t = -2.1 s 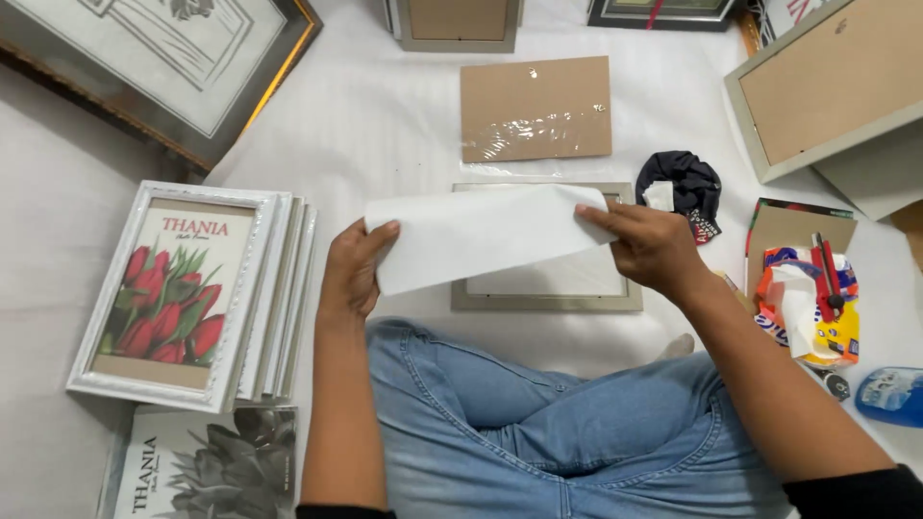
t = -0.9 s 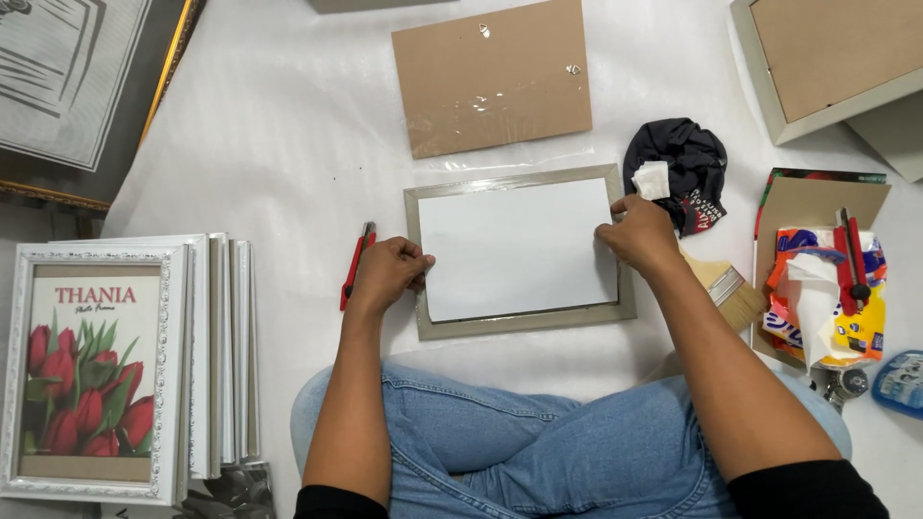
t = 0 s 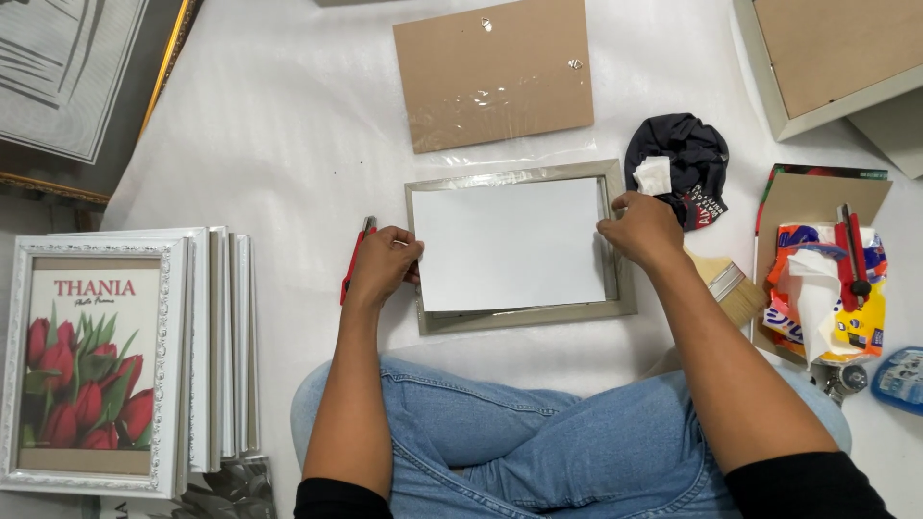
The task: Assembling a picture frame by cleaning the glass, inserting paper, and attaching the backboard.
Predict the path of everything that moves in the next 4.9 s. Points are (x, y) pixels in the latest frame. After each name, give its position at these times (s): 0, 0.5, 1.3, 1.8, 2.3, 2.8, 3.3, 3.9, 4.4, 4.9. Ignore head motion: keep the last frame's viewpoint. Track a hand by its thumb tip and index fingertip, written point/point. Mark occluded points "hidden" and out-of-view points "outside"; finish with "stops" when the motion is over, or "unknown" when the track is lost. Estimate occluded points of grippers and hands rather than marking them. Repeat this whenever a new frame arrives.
white paper sheet: (508, 245) (480, 246) (445, 252) (420, 263) (446, 255) (501, 253) (518, 246) stops
left hand: (421, 247)/(416, 248) (389, 247)/(391, 249) (351, 246)/(353, 251) (325, 250)/(323, 256) (355, 250)/(355, 253) (412, 256)/(408, 254) (431, 255)/(407, 267) (434, 266)/(406, 260) (434, 257)/(403, 256) (411, 136)/(402, 98)
right hand: (610, 226)/(621, 209) (609, 224)/(620, 208) (605, 220)/(617, 207) (598, 224)/(610, 205) (597, 223)/(609, 204) (604, 225)/(624, 207) (603, 239)/(633, 215) (603, 239)/(631, 213) (603, 232)/(631, 212) (582, 219)/(603, 199)

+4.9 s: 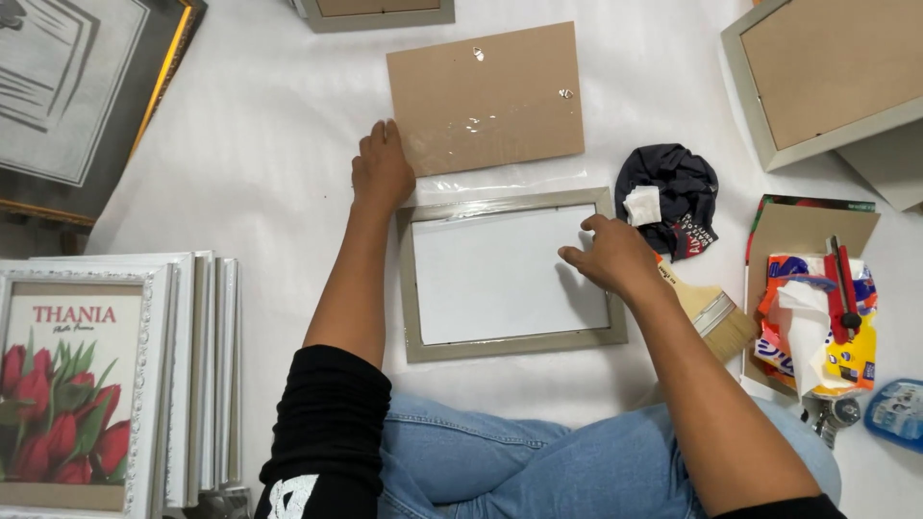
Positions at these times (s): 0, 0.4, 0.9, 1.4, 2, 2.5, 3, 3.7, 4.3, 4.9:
clear plastic sheet: (496, 151) (498, 147) (513, 241) (510, 275) stops
left hand: (398, 165)/(390, 128) (401, 156)/(393, 159) (445, 313)/(445, 313) (437, 325)/(441, 319) (430, 328)/(431, 323) (532, 362)/(520, 311) (520, 346)/(519, 308) (504, 326)/(458, 262) (513, 359)/(499, 281) (499, 344)/(498, 288)
right hand: (567, 251)/(589, 230) (570, 248)/(592, 228) (585, 213)/(611, 202) (579, 246)/(591, 244) (609, 282)/(620, 269) (617, 263)/(625, 244) (534, 253)/(561, 215) (505, 276)/(535, 227) (514, 295)/(535, 231) (585, 235)/(602, 218)

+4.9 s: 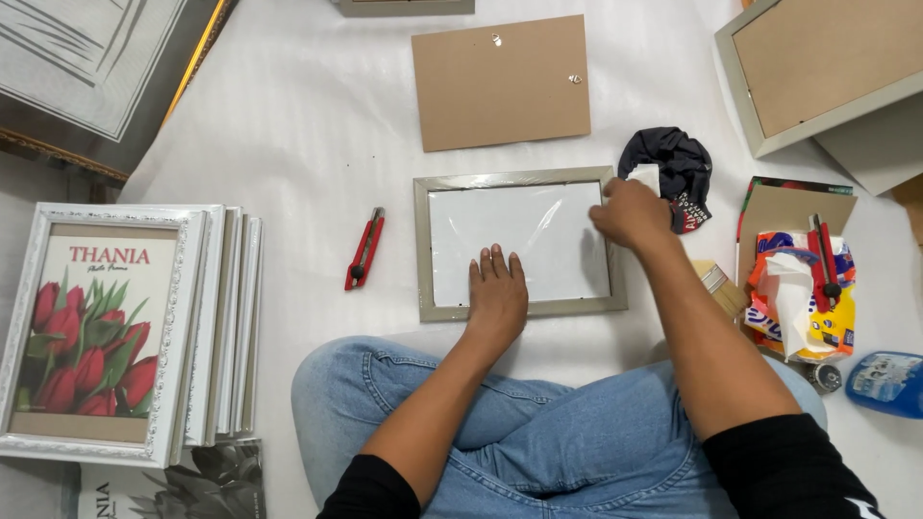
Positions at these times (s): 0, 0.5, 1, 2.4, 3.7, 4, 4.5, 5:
paintbrush with orange-tipped handle: (707, 278) (713, 277) (630, 237) (462, 247) (594, 229) (600, 240) (574, 230) (515, 217)
left hand: (510, 310)/(511, 257) (512, 306)/(517, 267) (515, 308)/(519, 269) (522, 300)/(515, 281) (522, 315)/(547, 276) (522, 314)/(547, 276) (521, 325)/(548, 284) (538, 339)/(561, 287)
right hand: (594, 210)/(609, 198) (645, 241)/(657, 222) (655, 163)/(651, 138) (480, 238)/(482, 236) (612, 212)/(612, 220) (611, 222)/(619, 234) (594, 209)/(595, 214) (538, 206)/(537, 203)

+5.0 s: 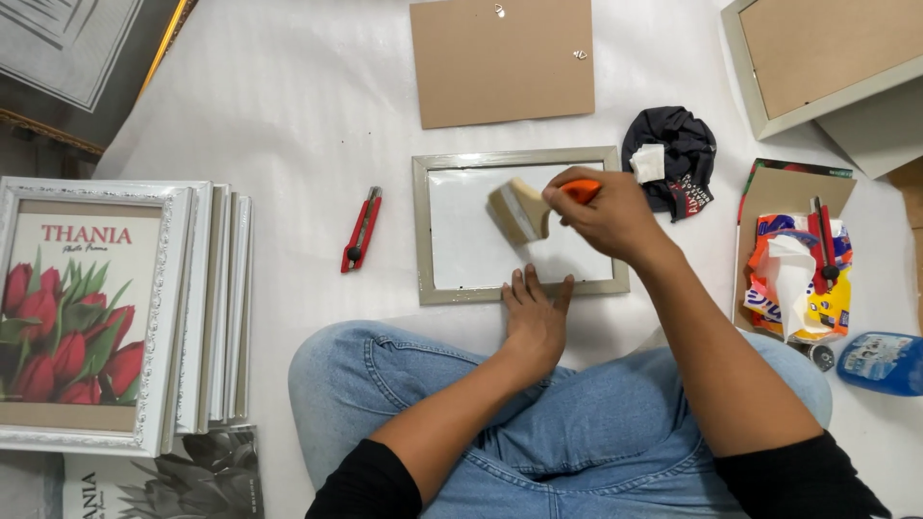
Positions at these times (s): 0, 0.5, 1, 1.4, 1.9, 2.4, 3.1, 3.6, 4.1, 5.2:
paintbrush with orange-tipped handle: (534, 206) (512, 204) (464, 251) (473, 225) (481, 216) (562, 160) (657, 179) (703, 246) (689, 251) (689, 251)
left hand: (542, 329)/(566, 276) (534, 346)/(567, 278) (533, 348)/(564, 280) (538, 342)/(565, 277) (540, 329)/(564, 271) (555, 301)/(545, 258) (558, 287)/(543, 276) (615, 295)/(592, 315) outside (426, 208)/(392, 188)
right hand: (551, 193)/(549, 190) (527, 194)/(524, 193) (483, 235)/(476, 234) (491, 217)/(485, 215) (500, 205)/(497, 204) (592, 142)/(584, 147) (657, 193)/(654, 191) (634, 206)/(656, 204) (616, 193)/(629, 201) (541, 228)/(538, 194)

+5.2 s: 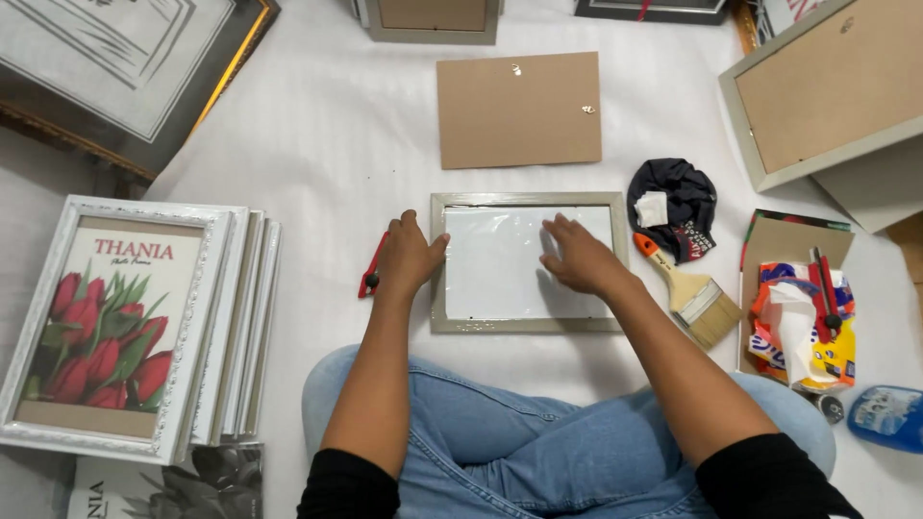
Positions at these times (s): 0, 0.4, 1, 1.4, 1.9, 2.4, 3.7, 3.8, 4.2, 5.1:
paintbrush with orange-tipped handle: (684, 288) (684, 288) (713, 284) (668, 218) (620, 275) (603, 281) (491, 251) (473, 285) (477, 194) (627, 260)
left hand: (444, 238)/(414, 218) (454, 241)/(422, 233) (553, 341)/(551, 283) (554, 348)/(556, 290) (546, 325)/(550, 295) (548, 334)/(548, 308) (541, 326)/(537, 293) (545, 327)/(545, 305) (546, 334)/(543, 286) (552, 341)/(559, 308)
right hand: (549, 261)/(548, 231) (522, 281)/(525, 258) (685, 255)/(710, 251) (673, 206)/(675, 203) (620, 259)/(623, 264) (600, 267)/(601, 267) (491, 247)/(493, 244) (475, 266)/(478, 266) (476, 188)/(480, 188) (622, 255)/(627, 253)

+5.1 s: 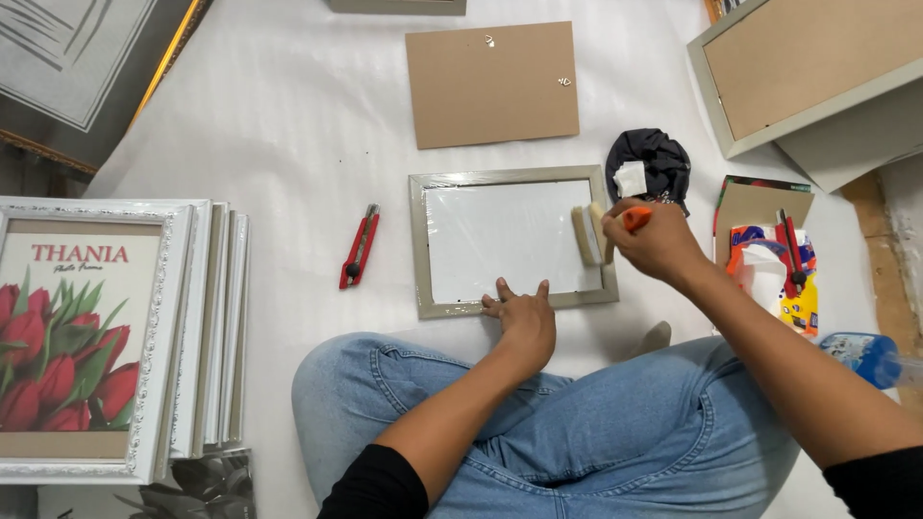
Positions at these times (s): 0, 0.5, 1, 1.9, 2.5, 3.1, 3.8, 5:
white paper sheet: (512, 241) (512, 241) (512, 241) (525, 244) (526, 247) (528, 250) (487, 230) (487, 230)
clear plastic sheet: (512, 241) (512, 241) (512, 241) (525, 244) (526, 247) (528, 250) (487, 230) (487, 230)
grey-beige picture frame: (512, 241) (512, 241) (512, 241) (519, 244) (536, 156) (505, 246) (496, 248) (496, 248)
paintbrush with orange-tipped handle: (606, 231) (560, 252) (655, 265) (657, 277) stops
brown backboard with metal hangers: (492, 85) (492, 85) (492, 85) (492, 85) (492, 85) (492, 85) (475, 77) (589, 215)
left hand: (537, 317)/(541, 284) (532, 325)/(535, 290) (537, 323)/(538, 272) (527, 297)/(537, 273) (554, 165)/(548, 158) (511, 307)/(523, 286) (521, 306)/(521, 276) (473, 187)/(463, 158)
right hand: (603, 226)/(607, 223) (562, 242)/(559, 235) (635, 227)/(654, 213) (626, 207)/(632, 212) (685, 150)/(677, 165) (630, 164)/(624, 177) (520, 112)/(518, 138) (601, 180)/(592, 158)

